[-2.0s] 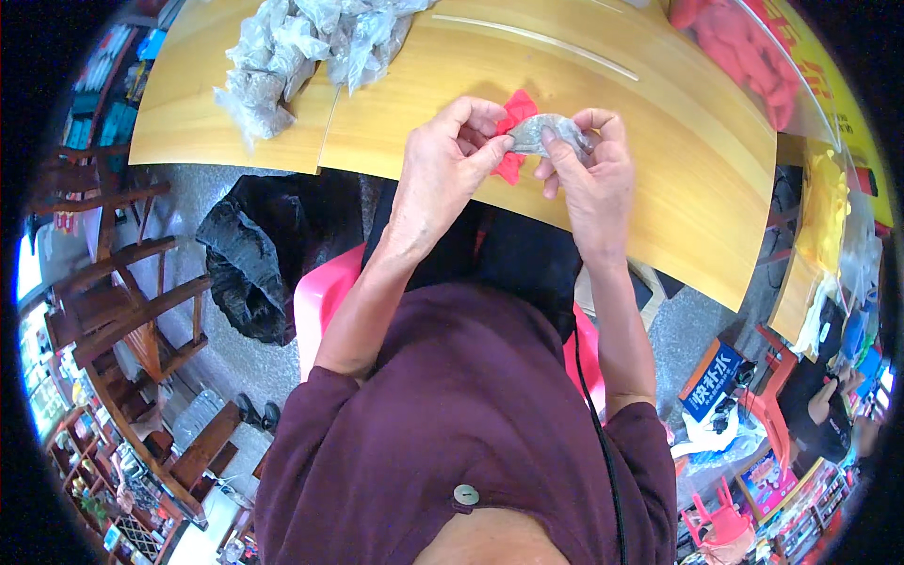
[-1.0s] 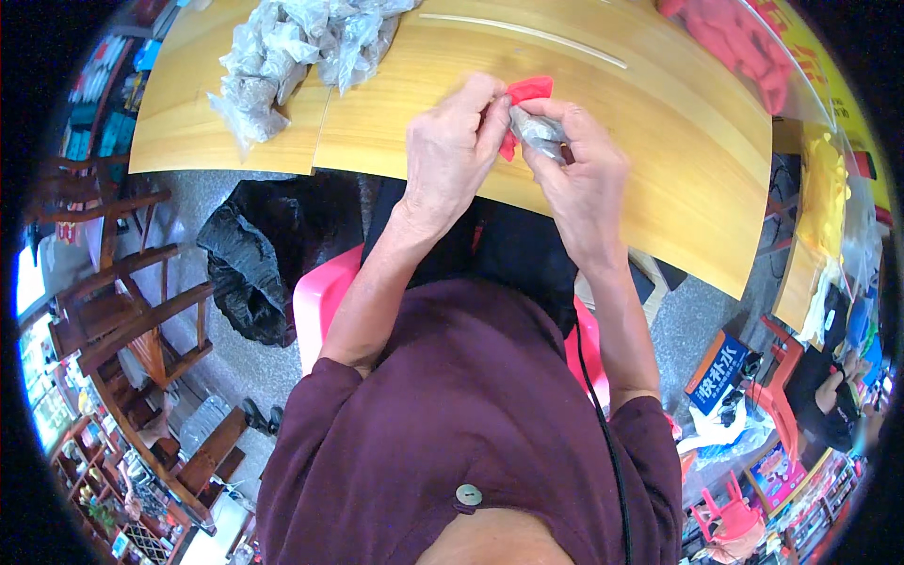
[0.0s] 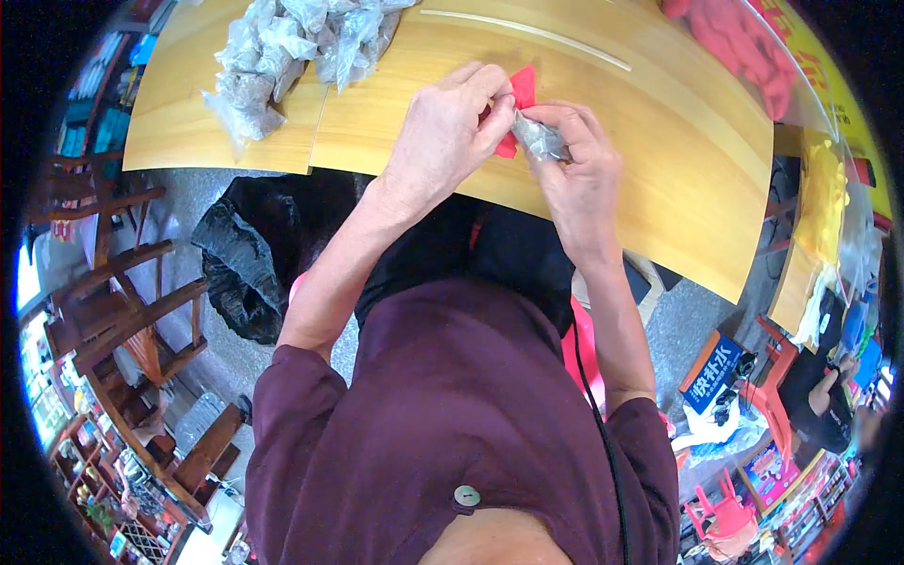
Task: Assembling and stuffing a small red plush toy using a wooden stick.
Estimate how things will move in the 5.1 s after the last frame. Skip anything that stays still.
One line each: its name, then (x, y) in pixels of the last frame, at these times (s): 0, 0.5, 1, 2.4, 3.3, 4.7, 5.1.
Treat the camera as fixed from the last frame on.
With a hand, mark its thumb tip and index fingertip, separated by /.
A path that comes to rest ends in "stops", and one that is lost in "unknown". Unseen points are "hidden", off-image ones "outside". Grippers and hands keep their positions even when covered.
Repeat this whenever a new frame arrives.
red fabric fish toy shell: (518, 96) (526, 127) (535, 127) (527, 97) (528, 124) stops
small clear plastic filling packet: (538, 136) (552, 106) (557, 107) (535, 109) (538, 107) (532, 112) (532, 113)
left hand: (510, 102)/(502, 98) (520, 102)/(515, 96) (525, 106)/(519, 104) (521, 103)/(513, 101) (514, 104)/(505, 108) (508, 116)/(499, 117) (526, 123)/(517, 112)
right hand: (524, 136)/(532, 115) (533, 110)/(551, 87) (541, 111)/(561, 93) (533, 97)/(551, 90) (530, 123)/(536, 100) (539, 122)/(550, 109) (544, 129)/(553, 124)

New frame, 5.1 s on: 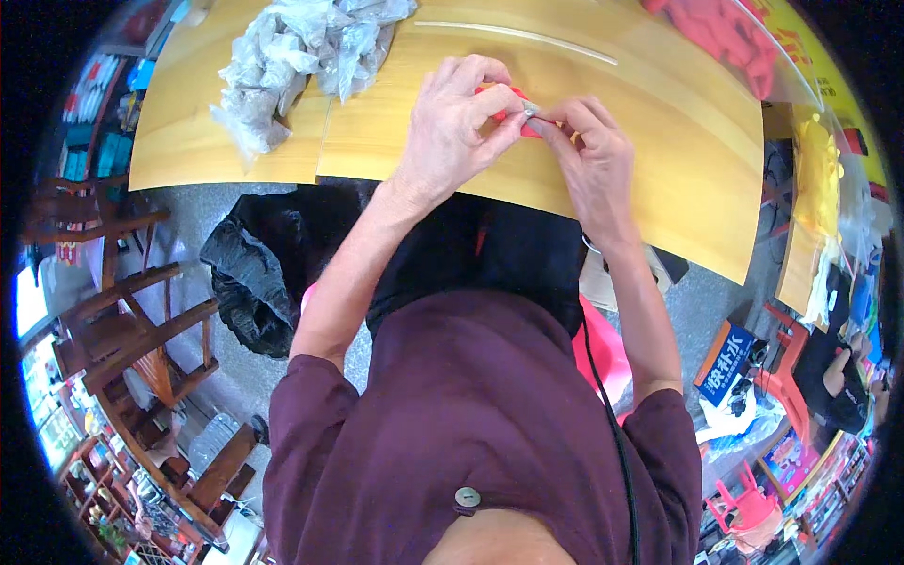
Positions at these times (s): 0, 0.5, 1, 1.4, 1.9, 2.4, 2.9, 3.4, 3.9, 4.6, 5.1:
red fabric fish toy shell: (524, 121) (538, 130) (535, 133) (528, 130) (545, 128) (526, 136) (518, 125) (515, 130) (525, 133) (528, 139) (525, 141)
left hand: (522, 121)/(513, 111) (520, 133)/(516, 109) (503, 156)/(497, 136) (506, 160)/(501, 147) (520, 153)/(516, 129) (516, 150)/(519, 104) (515, 143)/(523, 98) (519, 145)/(526, 108) (508, 139)/(518, 112) (513, 146)/(524, 127) (504, 129)/(513, 119)
right hand: (540, 126)/(548, 121) (566, 124)/(565, 125) (572, 130)/(572, 129) (568, 139)/(567, 139) (582, 127)/(582, 125) (558, 137)/(562, 123) (543, 139)/(545, 120) (523, 139)/(538, 131) (530, 153)/(534, 131) (539, 153)/(553, 142) (533, 149)/(548, 138)

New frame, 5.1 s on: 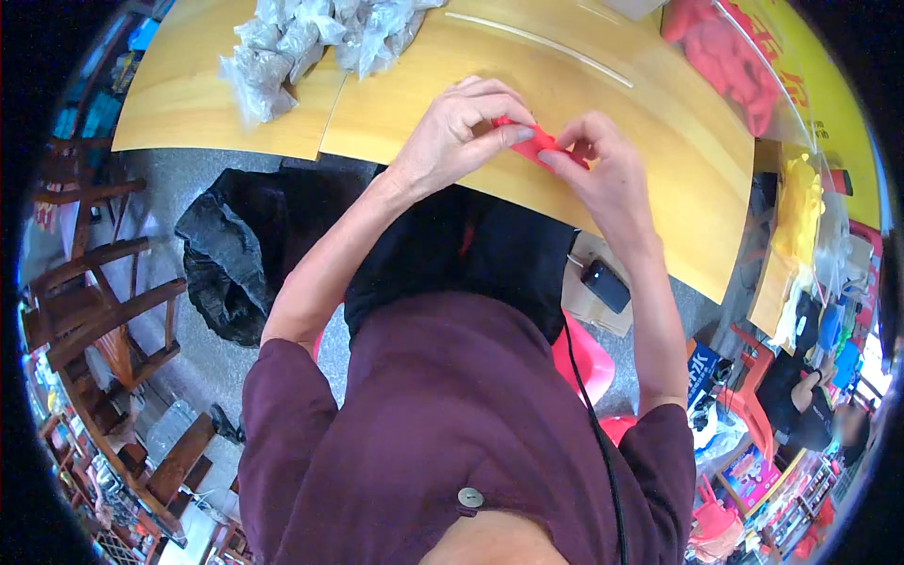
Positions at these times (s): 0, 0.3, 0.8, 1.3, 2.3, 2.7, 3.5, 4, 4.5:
red fabric fish toy shell: (538, 143) (528, 151) (535, 110) (526, 113) (506, 128) (522, 112) (512, 114) (539, 128) (521, 143)
left hand: (519, 128)/(529, 119) (513, 109)/(522, 102) (429, 122)/(436, 114) (428, 129)/(437, 122) (484, 150)/(488, 169) (399, 126)/(424, 134) (490, 119)/(506, 122) (473, 103)/(484, 94) (495, 117)/(542, 142)
right hand: (545, 152)/(560, 142) (534, 142)/(540, 137) (553, 100)/(550, 108) (533, 94)/(537, 96) (534, 98)/(526, 98) (531, 82)/(536, 78) (580, 82)/(549, 62) (555, 107)/(558, 103) (551, 105)/(521, 108)

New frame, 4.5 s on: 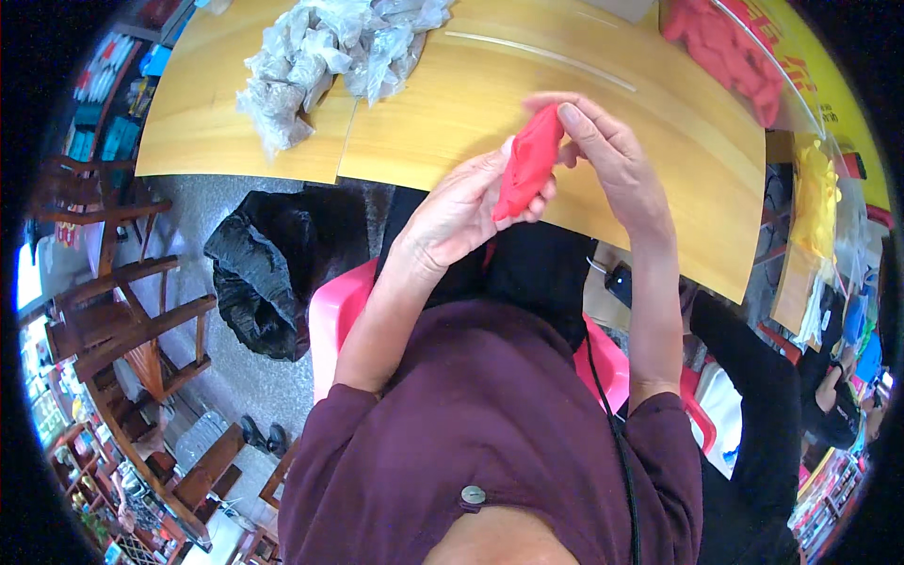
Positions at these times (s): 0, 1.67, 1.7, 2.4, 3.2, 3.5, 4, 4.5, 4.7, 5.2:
red fabric fish toy shell: (530, 161) (583, 81) (587, 75) (779, 53) hidden hidden hidden hidden hidden hidden
red fabric fish toy shell: hidden hidden hidden hidden hidden hidden outside (592, 156) (580, 203) (500, 273)
left hand: (503, 137)/(551, 158) (464, 110)/(469, 105) (467, 113)/(472, 108) (447, 122)/(449, 118) (455, 132)/(456, 125) (460, 129)/(460, 122) (456, 125)/(459, 117) (556, 146)/(568, 130) (549, 204)/(556, 194) (496, 244)/(477, 251)
right hand: (554, 123)/(527, 128) (610, 75)/(606, 80) (617, 71)/(613, 75) (792, 40)/(788, 42) outside outside unknown

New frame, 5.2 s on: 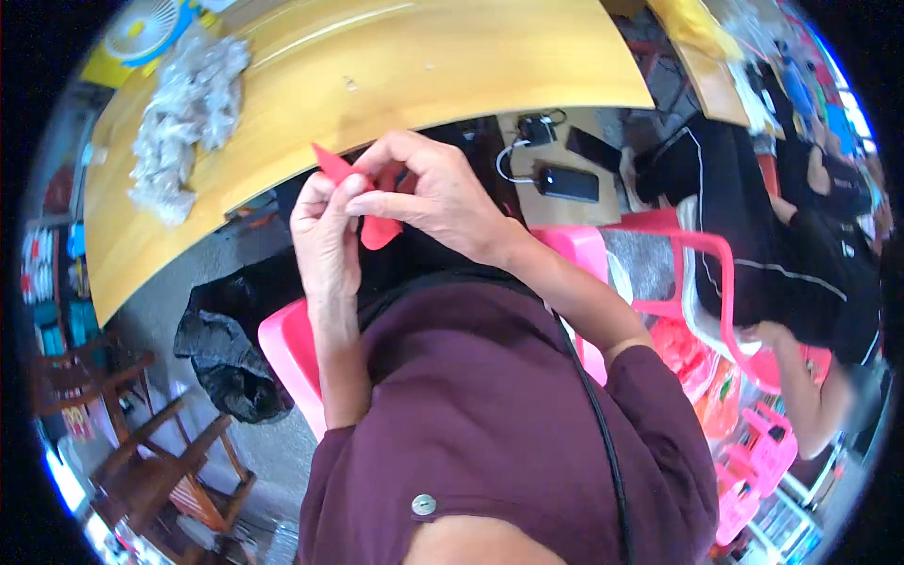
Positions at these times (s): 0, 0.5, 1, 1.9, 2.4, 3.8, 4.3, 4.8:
red fabric fish toy shell: (362, 195) (362, 216) (423, 215) (438, 211) (447, 201) (444, 217) (449, 213) (532, 158)
left hand: (351, 177)/(338, 192) (344, 207)/(347, 204) (420, 213)/(421, 207) (449, 215)/(436, 232) (447, 219)/(438, 210) (451, 234)/(446, 232) (447, 240)/(452, 230) (306, 219)/(291, 223)
right hand: (358, 204)/(368, 181) (368, 200)/(366, 206) (421, 194)/(410, 200) (454, 205)/(451, 202) (459, 208)/(462, 207) (446, 215)/(439, 210) (465, 204)/(454, 203) (538, 149)/(524, 144)

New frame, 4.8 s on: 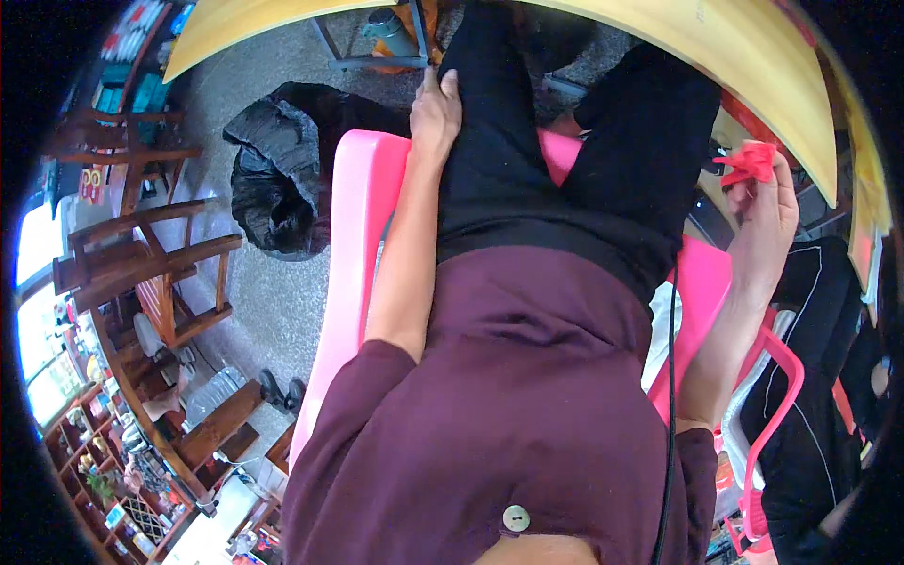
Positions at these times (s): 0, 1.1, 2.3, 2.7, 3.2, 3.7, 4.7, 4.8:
red fabric fish toy shell: (750, 162) (775, 182) (726, 164) (709, 157) (701, 157) (697, 160) (686, 84) (653, 80)
left hand: (459, 76)/(436, 76) (484, 159)/(462, 111) (795, 206)/(769, 206) (780, 271)/(778, 243) (576, 180)/(658, 116) (263, 252)/outside (675, 127)/(661, 75) (662, 105)/(647, 62)
right hand: (762, 159)/(749, 145) (792, 178)/(776, 154) (740, 156)/(725, 147) (723, 160)/(712, 155) (716, 161)/(705, 157) (711, 163)/(699, 155) (707, 96)/(708, 78) (684, 92)/(691, 76)

